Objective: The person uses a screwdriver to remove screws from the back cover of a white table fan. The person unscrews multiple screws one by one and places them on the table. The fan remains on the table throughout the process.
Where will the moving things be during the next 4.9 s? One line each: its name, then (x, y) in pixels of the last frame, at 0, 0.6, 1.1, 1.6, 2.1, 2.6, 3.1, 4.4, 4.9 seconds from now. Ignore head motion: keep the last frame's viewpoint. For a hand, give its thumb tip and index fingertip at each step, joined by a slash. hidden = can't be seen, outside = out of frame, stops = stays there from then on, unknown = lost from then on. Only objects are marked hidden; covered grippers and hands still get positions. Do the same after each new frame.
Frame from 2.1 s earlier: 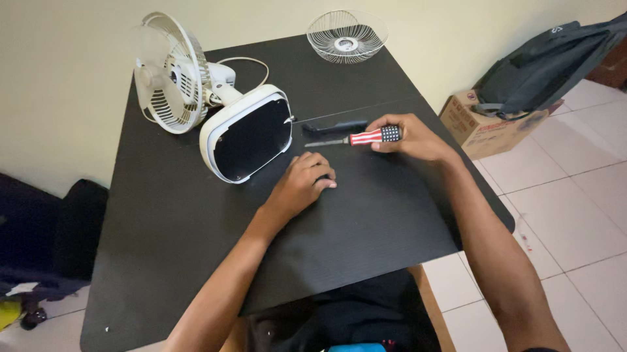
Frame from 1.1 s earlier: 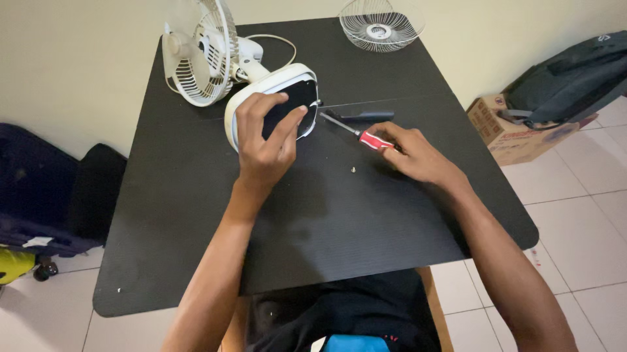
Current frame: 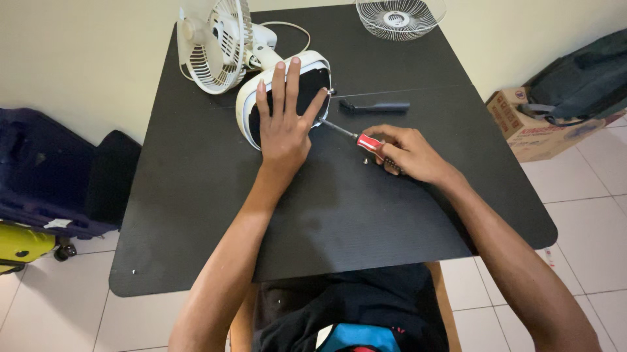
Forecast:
left hand: (297, 112)/(323, 89) (302, 116)/(325, 90) (302, 116)/(324, 96) (307, 117)/(323, 99) (318, 114)/(329, 98) (291, 115)/(254, 91) (296, 117)/(273, 100) stops
right hand: (380, 146)/(364, 137) (385, 147)/(364, 137) (378, 148)/(364, 136) (370, 161)/(362, 131) (368, 154)/(363, 129) (377, 141)/(359, 135) (372, 152)/(364, 131) (471, 243)/(468, 218) (420, 185)/(411, 160)

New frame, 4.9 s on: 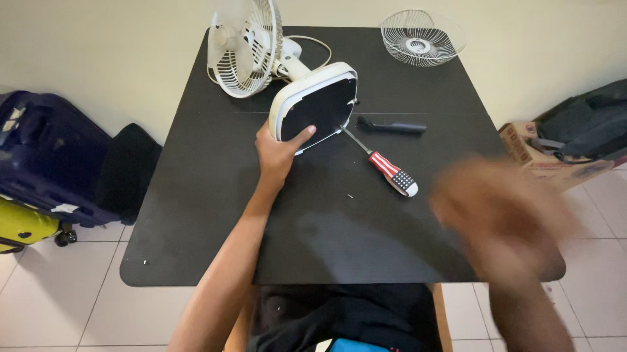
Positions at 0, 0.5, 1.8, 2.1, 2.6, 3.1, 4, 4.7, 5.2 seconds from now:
left hand: (313, 129)/(295, 110) (314, 129)/(295, 110) (314, 125)/(299, 104) (317, 125)/(301, 106) (317, 127)/(302, 108) (318, 126)/(301, 106) (318, 126)/(302, 107) (317, 127)/(301, 107) (317, 127)/(289, 96)
right hand: (438, 206)/(430, 181) (368, 173)/(383, 163) (378, 153)/(363, 149) (370, 165)/(359, 146) (370, 158)/(366, 153) (381, 153)/(370, 143) (382, 156)/(371, 160) (386, 153)/(379, 151) (391, 150)/(379, 150)

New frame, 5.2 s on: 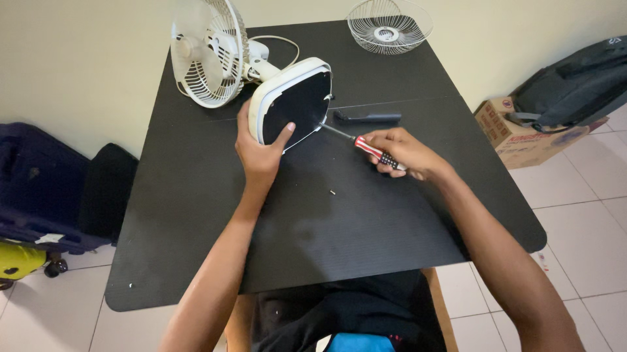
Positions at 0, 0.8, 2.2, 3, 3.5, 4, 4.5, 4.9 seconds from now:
left hand: (291, 126)/(258, 98) (289, 127)/(271, 93) (278, 119)/(270, 95) (278, 121)/(271, 96) stops
right hand: (368, 140)/(357, 142) (356, 156)/(352, 137) (374, 141)/(363, 151) (366, 153)/(362, 140) (385, 134)/(368, 138) (371, 145)/(352, 140) (366, 160)/(356, 135) (375, 142)/(357, 142)

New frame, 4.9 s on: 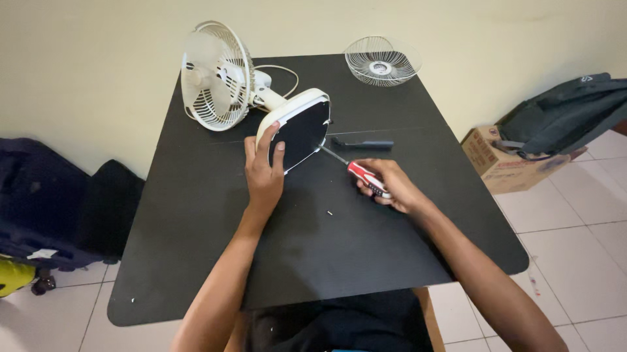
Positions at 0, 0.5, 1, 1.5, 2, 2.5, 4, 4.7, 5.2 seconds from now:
right hand: (369, 162)/(352, 162) (364, 174)/(346, 162) (360, 181)/(348, 157) (366, 169)/(354, 156) (355, 170)/(349, 159) (366, 161)/(367, 177) (361, 173)/(373, 166) (358, 172)/(373, 168) (358, 167)/(365, 173)

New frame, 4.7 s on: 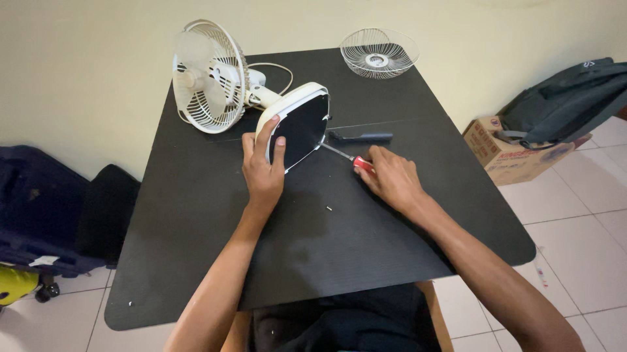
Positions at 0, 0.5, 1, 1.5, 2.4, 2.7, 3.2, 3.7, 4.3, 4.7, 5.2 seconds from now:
right hand: (358, 169)/(373, 165) (357, 164)/(364, 169) (363, 167)/(354, 160) (360, 158)/(362, 156) (365, 160)/(366, 168) (364, 166)/(370, 159) (362, 162)/(362, 166) (360, 159)/(366, 162) (355, 167)/(363, 160) (361, 164)/(365, 155) (364, 158)/(365, 157)

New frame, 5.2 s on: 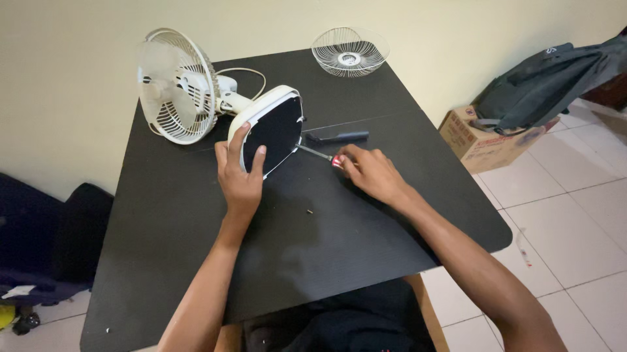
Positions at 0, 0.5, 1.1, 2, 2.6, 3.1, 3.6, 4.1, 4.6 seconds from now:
right hand: (341, 159)/(342, 158) (339, 158)/(341, 150) (340, 163)/(342, 154) (345, 168)/(341, 142) (340, 162)/(340, 148) (336, 169)/(340, 155) (339, 158)/(341, 162) (344, 163)/(334, 161) (347, 165)/(341, 151)

